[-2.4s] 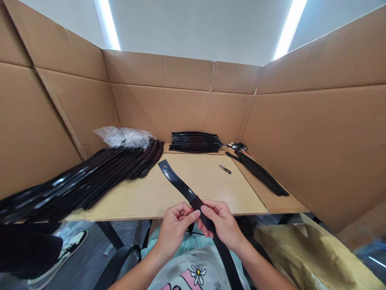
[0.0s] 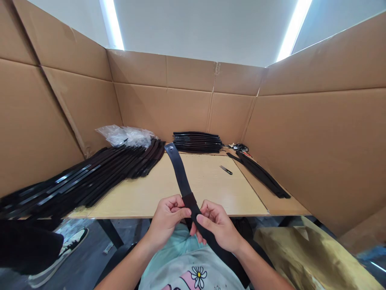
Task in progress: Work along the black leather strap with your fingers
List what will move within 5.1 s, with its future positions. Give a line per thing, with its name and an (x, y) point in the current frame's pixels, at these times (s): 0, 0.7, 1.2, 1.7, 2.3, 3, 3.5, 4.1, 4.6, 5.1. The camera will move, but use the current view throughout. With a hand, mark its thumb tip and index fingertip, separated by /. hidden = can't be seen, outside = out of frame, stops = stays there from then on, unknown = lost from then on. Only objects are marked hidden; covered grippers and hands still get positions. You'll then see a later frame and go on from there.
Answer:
left hand: (192, 210)/(182, 213) (196, 212)/(189, 208) (196, 211)/(185, 216) (203, 210)/(194, 216) (198, 211)/(187, 211) (201, 216)/(188, 219) (199, 218)/(191, 213) (198, 213)/(190, 219) (193, 202)/(185, 213) (201, 217)/(187, 219)
right hand: (199, 213)/(203, 219) (193, 220)/(190, 216) (203, 205)/(207, 215) (203, 200)/(200, 218) (203, 207)/(199, 210) (194, 224)/(204, 218) (194, 228)/(190, 212) (205, 203)/(203, 218) (202, 208)/(204, 212) (194, 228)/(202, 218)

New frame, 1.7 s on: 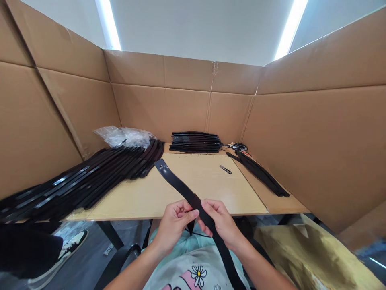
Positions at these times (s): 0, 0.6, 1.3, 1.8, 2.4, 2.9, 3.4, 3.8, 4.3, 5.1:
black curved strap with dark brown wrapping: (197, 205) (194, 202) (196, 207) (191, 207) (195, 205) (194, 202) (194, 203) (194, 203) (193, 208) (189, 203)
left hand: (202, 210)/(194, 216) (197, 211)/(186, 212) (200, 216)/(187, 219) (198, 218)/(190, 213) (198, 213)/(189, 219) (192, 202)/(185, 213) (201, 217)/(186, 219) (197, 211)/(186, 215) (198, 217)/(186, 216) (198, 214)/(185, 211)
right hand: (202, 200)/(200, 218) (202, 207)/(198, 210) (193, 224)/(203, 218) (194, 228)/(190, 212) (204, 203)/(203, 218) (201, 208)/(203, 212) (193, 228)/(201, 218) (198, 214)/(205, 216) (193, 230)/(192, 215) (192, 224)/(189, 206)

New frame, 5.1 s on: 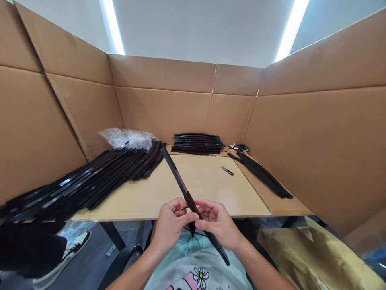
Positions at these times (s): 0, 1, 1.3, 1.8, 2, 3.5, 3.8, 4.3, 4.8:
left hand: (200, 215)/(187, 213) (198, 213)/(187, 218) (198, 211)/(189, 212) (200, 213)/(192, 217) (201, 214)/(193, 219) (199, 211)/(190, 219) (196, 203)/(185, 215) (199, 214)/(191, 215) (199, 210)/(189, 219)
right hand: (195, 225)/(192, 207) (204, 207)/(205, 221) (198, 218)/(199, 212) (200, 215)/(206, 217) (205, 202)/(205, 217) (201, 205)/(202, 220) (201, 205)/(202, 217) (194, 227)/(197, 219) (204, 203)/(209, 215)

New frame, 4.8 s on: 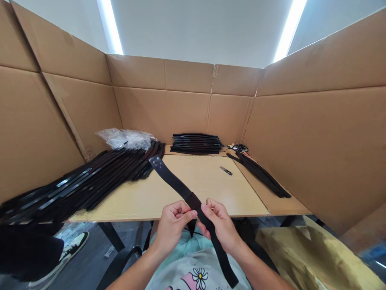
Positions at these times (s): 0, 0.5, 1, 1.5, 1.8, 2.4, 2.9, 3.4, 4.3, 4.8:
left hand: (197, 210)/(187, 219) (190, 200)/(182, 215) (196, 217)/(193, 216) (191, 202)/(181, 214) (197, 210)/(189, 209) (191, 201)/(183, 212) (195, 212)/(185, 217) (196, 211)/(190, 210) (197, 215)/(192, 211) (198, 217)/(192, 218)
right hand: (202, 203)/(207, 215) (201, 206)/(204, 213) (197, 238)/(204, 222) (201, 209)/(203, 213) (193, 222)/(191, 207) (199, 209)/(199, 210) (193, 229)/(203, 219) (192, 218)/(190, 213) (193, 230)/(191, 217) (193, 233)/(205, 219)

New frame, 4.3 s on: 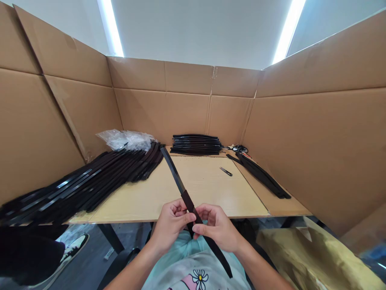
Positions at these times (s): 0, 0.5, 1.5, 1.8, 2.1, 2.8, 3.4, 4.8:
left hand: (197, 216)/(193, 212) (199, 218)/(193, 219) (199, 224)/(197, 219) (199, 222)/(198, 223) (201, 217)/(199, 222) (195, 210)/(194, 215) (199, 218)/(197, 211) (197, 208)/(186, 217)
right hand: (193, 231)/(191, 218) (193, 234)/(205, 220) (195, 234)/(189, 209) (199, 222)/(189, 211) (203, 207)/(197, 232) (202, 209)/(188, 212) (195, 233)/(189, 204) (193, 221)/(202, 217)

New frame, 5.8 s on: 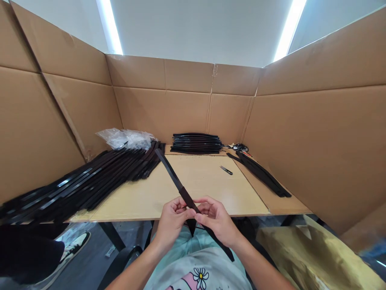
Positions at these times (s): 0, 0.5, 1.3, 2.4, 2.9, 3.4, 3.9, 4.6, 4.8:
black curved strap with dark brown wrapping: (189, 201) (193, 201) (193, 200) (190, 200) (192, 198) (190, 194) (186, 191) (185, 194) (189, 193)
left hand: (199, 211)/(192, 209) (196, 212)/(189, 216) (197, 206)/(186, 214) (199, 210)/(191, 209) (196, 204)/(187, 213) (198, 209)/(188, 213) (196, 205)/(189, 207) (198, 208)/(190, 207) (198, 209)/(188, 212)
right hand: (195, 216)/(195, 206) (195, 220)/(201, 217) (193, 222)/(201, 214) (196, 214)/(196, 205) (199, 207)/(202, 209) (194, 225)/(200, 214) (196, 215)/(195, 201) (197, 215)/(196, 205) (196, 221)/(201, 213)

